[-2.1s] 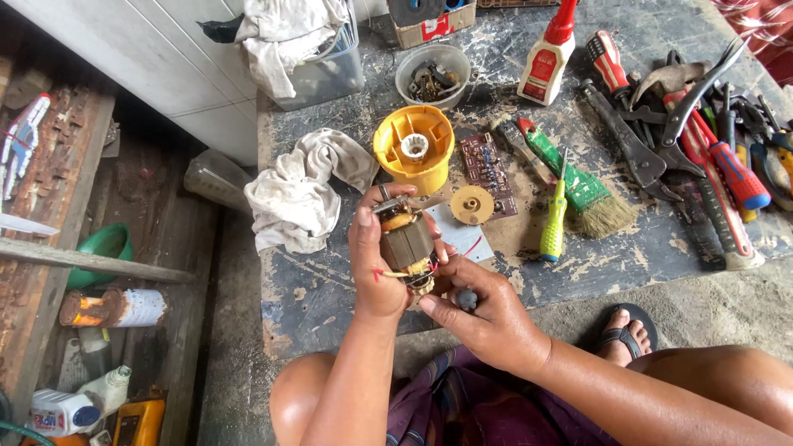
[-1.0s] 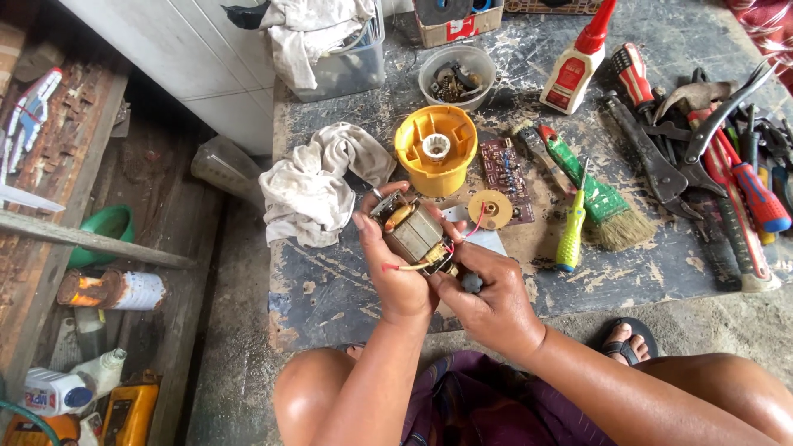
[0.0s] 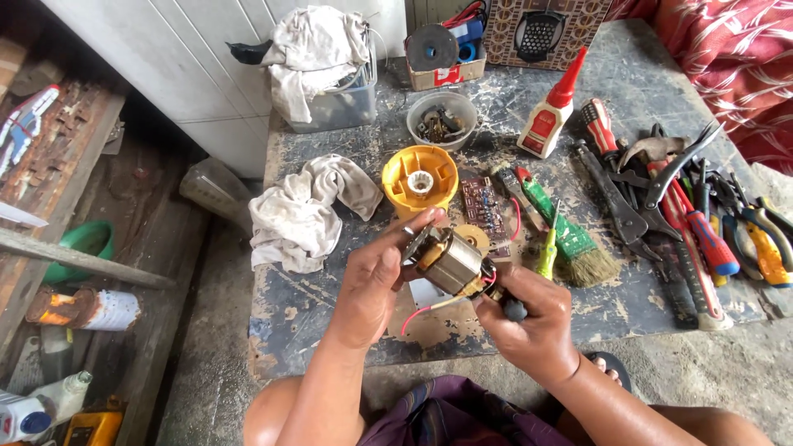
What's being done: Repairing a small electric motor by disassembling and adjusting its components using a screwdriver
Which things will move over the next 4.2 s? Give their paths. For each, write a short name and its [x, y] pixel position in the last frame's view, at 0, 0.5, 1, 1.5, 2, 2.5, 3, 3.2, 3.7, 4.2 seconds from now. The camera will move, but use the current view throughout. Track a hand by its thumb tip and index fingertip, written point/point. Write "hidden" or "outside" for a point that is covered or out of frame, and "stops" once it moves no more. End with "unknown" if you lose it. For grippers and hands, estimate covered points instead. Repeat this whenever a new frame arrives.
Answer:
small electric motor with red wires: [451, 263] [444, 273] [441, 282] [439, 279] [441, 277] [440, 273] [437, 271] [438, 271] [431, 246] [427, 242]
short black screwdriver: [513, 310] [506, 318] [505, 312] [501, 315] [497, 316] [491, 311] [488, 304] [488, 304] [481, 283] [474, 279]
left hand: [394, 254]/[431, 216] [397, 274]/[424, 229] [406, 317]/[417, 248] [417, 301]/[420, 243] [417, 298]/[422, 237] [420, 287]/[422, 234] [415, 276]/[423, 226] [416, 271]/[425, 222] [381, 239]/[398, 198] [402, 249]/[431, 230]
right hand: [484, 296]/[498, 307] [483, 301]/[488, 304] [485, 302]/[475, 269] [480, 299]/[473, 284] [481, 299]/[487, 305] [475, 297]/[481, 304] [472, 299]/[486, 310] [470, 302]/[479, 313] [448, 291]/[445, 297] [443, 289]/[439, 293]

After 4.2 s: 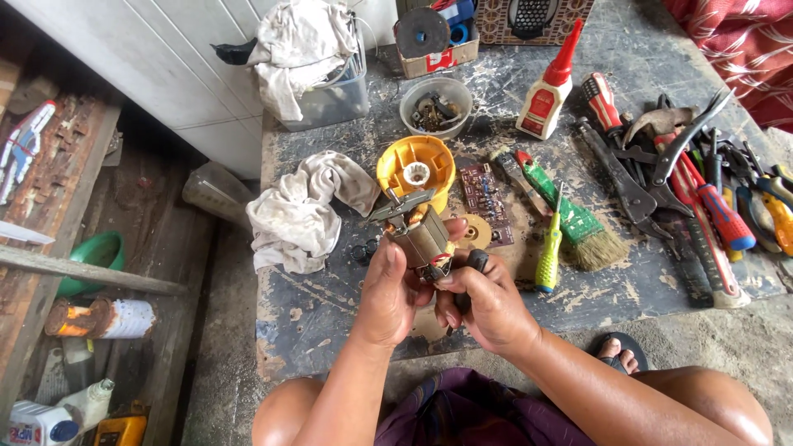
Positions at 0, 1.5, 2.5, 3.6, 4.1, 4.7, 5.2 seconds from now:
small electric motor with red wires: [421, 235] [417, 220] [430, 244] [420, 229] [413, 226] [411, 222] [416, 225]
short black screwdriver: [472, 270] [468, 275] [470, 295] [585, 167] [586, 178] [586, 194] [586, 194]
left hand: [395, 244]/[426, 222] [455, 268]/[408, 198] [449, 292]/[421, 226] [448, 264]/[397, 195] [441, 258]/[388, 195] [445, 252]/[392, 192] [450, 258]/[403, 204]
right hand: [440, 282]/[436, 286] [443, 262]/[454, 275] [450, 288]/[442, 296] [582, 182]/[580, 148] [580, 198]/[545, 193] [547, 248]/[519, 243] [713, 165]/[707, 157]

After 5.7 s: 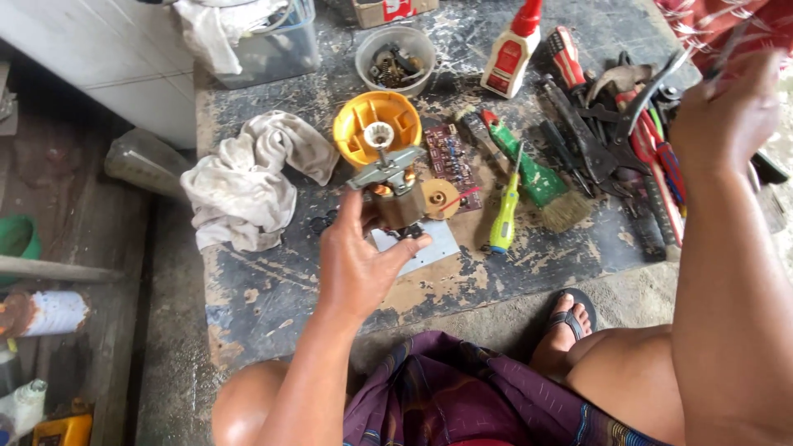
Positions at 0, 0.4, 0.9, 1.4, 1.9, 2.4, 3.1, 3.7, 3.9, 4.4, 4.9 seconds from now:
small electric motor with red wires: [398, 202] [409, 206] [423, 214] [425, 214] [424, 214] [421, 215] [413, 211] stops
long slim black screwdriver: [729, 52] [591, 58] [468, 108] [453, 112] [434, 114] [423, 111] [413, 111] [414, 113] [410, 112] [404, 116] [402, 111]
left hand: [430, 238]/[384, 184] [436, 246]/[396, 185] [445, 255]/[409, 206] [447, 255]/[412, 203] [444, 257]/[409, 205] [445, 259]/[408, 200] [434, 255]/[402, 201] stops
right hand: [721, 95]/[732, 69] [579, 69]/[593, 48] [450, 93]/[480, 55] [427, 100]/[462, 59] [423, 118]/[426, 47] [400, 114]/[407, 50] [410, 80]/[386, 21] [386, 92]/[381, 40] [400, 84]/[378, 34] [397, 91]/[369, 40] [373, 103]/[376, 42]

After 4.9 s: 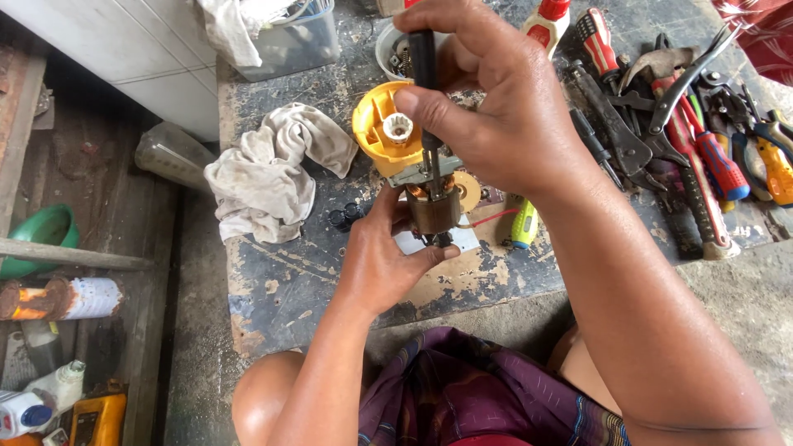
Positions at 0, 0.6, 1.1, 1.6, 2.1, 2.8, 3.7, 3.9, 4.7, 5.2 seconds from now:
small electric motor with red wires: [434, 208] [437, 210] [438, 213] [434, 211] [440, 211] [379, 184] [394, 175] [390, 168] [381, 197] [357, 183]
long slim black screwdriver: [425, 99] [432, 109] [432, 113] [439, 111] [439, 115] [495, 87] [477, 119] [473, 126] hidden hidden
left hand: [460, 252]/[421, 193] [461, 257]/[424, 198] [461, 260]/[424, 198] [458, 256]/[419, 203] [463, 258]/[426, 196] [418, 235]/[370, 158] [388, 239]/[370, 161] [383, 234]/[386, 159] [389, 198]/[385, 173] [337, 187]/[364, 175]
right hand: [395, 92]/[399, 27] [410, 88]/[425, 41] [399, 100]/[440, 43] [406, 97]/[434, 44] [420, 80]/[451, 51] [476, 79]/[472, 52] [413, 128]/[415, 130] [425, 114]/[422, 124] [379, 149]/[383, 141] [430, 242]/[441, 226]

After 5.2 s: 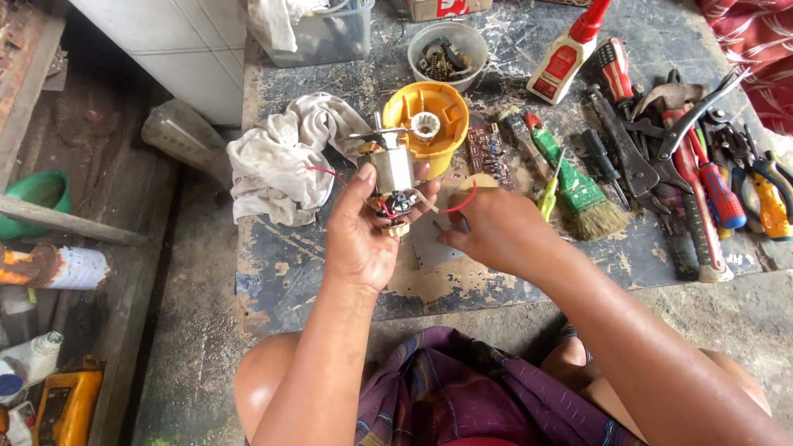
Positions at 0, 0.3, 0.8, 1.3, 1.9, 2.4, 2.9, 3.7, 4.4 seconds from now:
small electric motor with red wires: [392, 171] [400, 175] [429, 193] [442, 192] [444, 198] [437, 196] stops
long slim black screwdriver: hidden hidden [580, 158] [558, 184] [546, 177] [548, 176] [543, 183] [533, 180] [533, 181]
long thin metal screw: hidden hidden hidden [487, 191] [482, 182] [473, 186] [478, 191] [471, 173] [472, 178]
left hand: [373, 172]/[397, 165] [381, 175]/[405, 166] [430, 203]/[425, 171] [444, 216]/[417, 153] [449, 211]/[428, 155] [438, 207]/[424, 150] [444, 212]/[428, 155] [431, 196]/[430, 148] [426, 199]/[424, 145]
right hand: [448, 239]/[459, 224] [448, 232]/[465, 231] [518, 148]/[520, 144] [505, 192]/[511, 168] [479, 175]/[500, 167] [478, 173]/[504, 172] [480, 175]/[502, 175] [472, 169]/[492, 158] [468, 173]/[496, 163]

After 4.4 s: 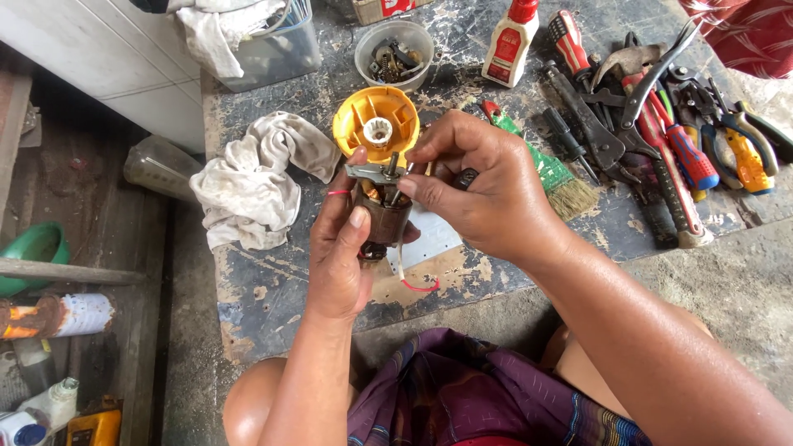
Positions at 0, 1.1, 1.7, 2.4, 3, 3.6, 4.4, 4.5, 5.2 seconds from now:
small electric motor with red wires: [380, 211] [362, 213] [370, 217] [371, 213] [369, 210] [371, 213] [373, 202] [366, 200] [355, 228]
long slim black screwdriver: [465, 180] [450, 207] [452, 197] [469, 179] [452, 194] [447, 199] [449, 206] [475, 201] [499, 225]
long thin metal screw: [401, 186] [407, 227] [412, 230] [408, 191] [392, 206] [393, 212] hidden hidden hidden
left hand: [363, 212]/[362, 155] [335, 242]/[309, 148] [389, 249]/[341, 152] [393, 230]/[366, 174] [397, 222]/[363, 169] [400, 223]/[364, 172] [399, 211]/[358, 167] [392, 211]/[351, 168] [382, 236]/[343, 193]
right hand: [401, 180]/[424, 167] [410, 218]/[388, 190] [417, 214]/[395, 196] [412, 183]/[428, 171] [396, 193]/[415, 194] [398, 193]/[417, 199] [397, 199]/[406, 196] [410, 185]/[431, 181] [428, 231]/[430, 235]

